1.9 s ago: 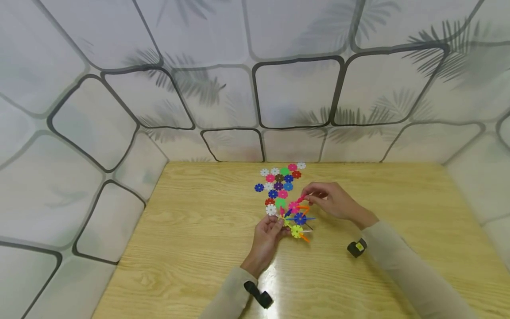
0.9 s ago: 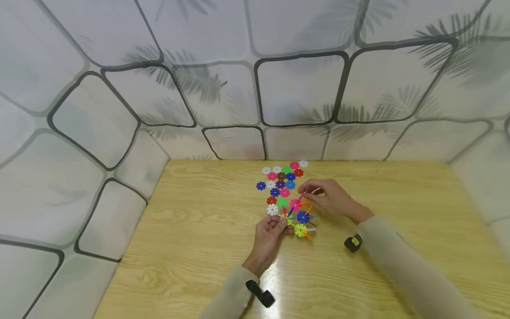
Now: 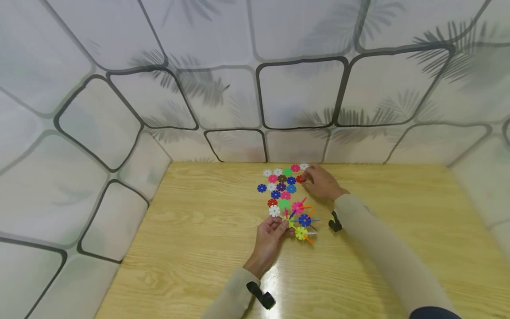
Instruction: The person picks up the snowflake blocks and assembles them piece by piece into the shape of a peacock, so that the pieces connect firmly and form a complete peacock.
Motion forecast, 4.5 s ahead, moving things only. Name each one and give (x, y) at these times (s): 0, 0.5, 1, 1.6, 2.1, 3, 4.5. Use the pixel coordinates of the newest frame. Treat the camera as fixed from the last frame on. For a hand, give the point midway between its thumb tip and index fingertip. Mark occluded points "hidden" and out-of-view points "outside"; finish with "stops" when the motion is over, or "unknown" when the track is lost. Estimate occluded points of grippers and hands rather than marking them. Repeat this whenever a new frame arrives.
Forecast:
red snowflake block: (300, 179) (304, 186) (302, 192) (305, 206) stops
white snowflake block: (304, 167) (304, 167) (304, 167) (304, 167) (304, 167) (304, 167) (307, 177)
right hand: (302, 183) (302, 187) (302, 191) (306, 205) (306, 208) (303, 205) (306, 177)

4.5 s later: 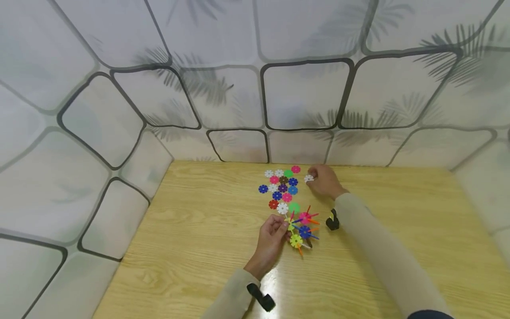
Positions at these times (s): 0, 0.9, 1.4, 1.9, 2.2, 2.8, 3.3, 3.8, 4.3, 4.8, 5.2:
multicolored snowflake block peacock assembly: (297, 228) (298, 228) (299, 228) (299, 229) (300, 231) (299, 229) (297, 227) (295, 225) (292, 223) (292, 222) (289, 219)
red snowflake block: (308, 209) (310, 210) (311, 211) (313, 214) (314, 216) (314, 216) (310, 211) (306, 209) (303, 204) (302, 203) (296, 200)
white snowflake block: (309, 179) (306, 198) (305, 202) (307, 206) (307, 208) (308, 209) (306, 207) (303, 204) (299, 202) (297, 201) hidden
right hand: (308, 178) (309, 199) (309, 202) (309, 206) (309, 208) (310, 209) (312, 201) (310, 216) (308, 229) (308, 214) (307, 233)

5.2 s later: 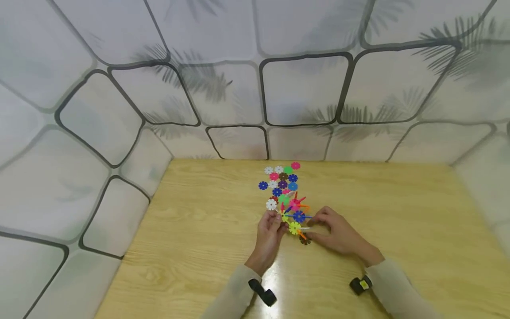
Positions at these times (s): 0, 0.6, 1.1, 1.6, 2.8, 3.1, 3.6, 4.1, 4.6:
brown snowflake block: (306, 240) (309, 230) (309, 220) (309, 221) hidden hidden hidden hidden hidden
light blue snowflake block: (292, 186) (292, 186) (292, 186) (292, 186) (292, 186) (292, 186) (296, 188) (296, 190) (300, 195)
right hand: (307, 229) (312, 230) (312, 223) (312, 223) (297, 180) (293, 187) (295, 190) (296, 189) (302, 192)

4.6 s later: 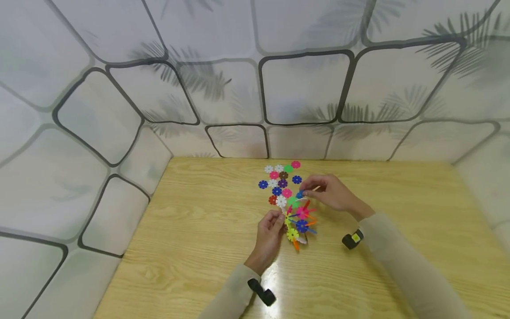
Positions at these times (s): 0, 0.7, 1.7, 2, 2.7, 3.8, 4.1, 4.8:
white snowflake block: (302, 199) (305, 201) (307, 204) (308, 205) (309, 206) (311, 212) (311, 212) (316, 218)
light blue snowflake block: (300, 195) (299, 197) (303, 198) (303, 200) (303, 199) (308, 203) (308, 203) (314, 210)
dark blue snowflake block: (296, 179) (296, 179) (296, 179) (297, 180) (299, 187) (303, 200) (302, 201) (308, 205)
right hand: (302, 192) (301, 194) (304, 184) (296, 182) (302, 186) (304, 196) (303, 198) (302, 178)

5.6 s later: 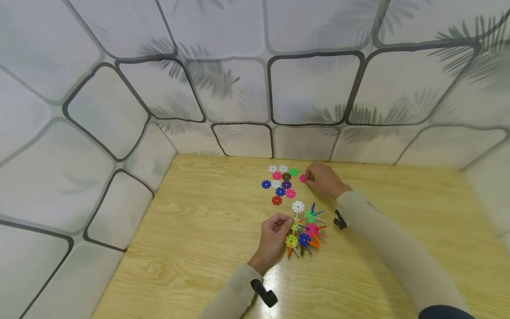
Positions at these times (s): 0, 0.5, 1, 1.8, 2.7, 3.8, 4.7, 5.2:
pink snowflake block: (304, 178) (302, 189) (302, 195) (300, 199) (293, 195) (295, 195) (295, 195) (297, 198)
pink snowflake block: (291, 193) (291, 193) (291, 193) (291, 193) (291, 194) (303, 194) (302, 198) (302, 200)
right hand: (305, 181) (303, 187) (303, 195) (300, 198) (292, 192) (306, 193) (305, 195) (304, 198)

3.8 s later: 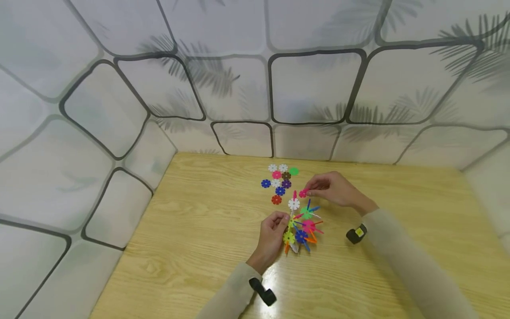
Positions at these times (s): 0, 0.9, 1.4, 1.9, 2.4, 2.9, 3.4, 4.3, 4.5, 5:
pink snowflake block: (295, 195) (295, 195) (297, 198) (295, 199) (294, 201) (294, 203) stops
pink snowflake block: (303, 193) (302, 197) (302, 200) (301, 201) (299, 202) (299, 204) stops
right hand: (306, 193) (305, 195) (304, 198) (300, 198) (300, 202) stops

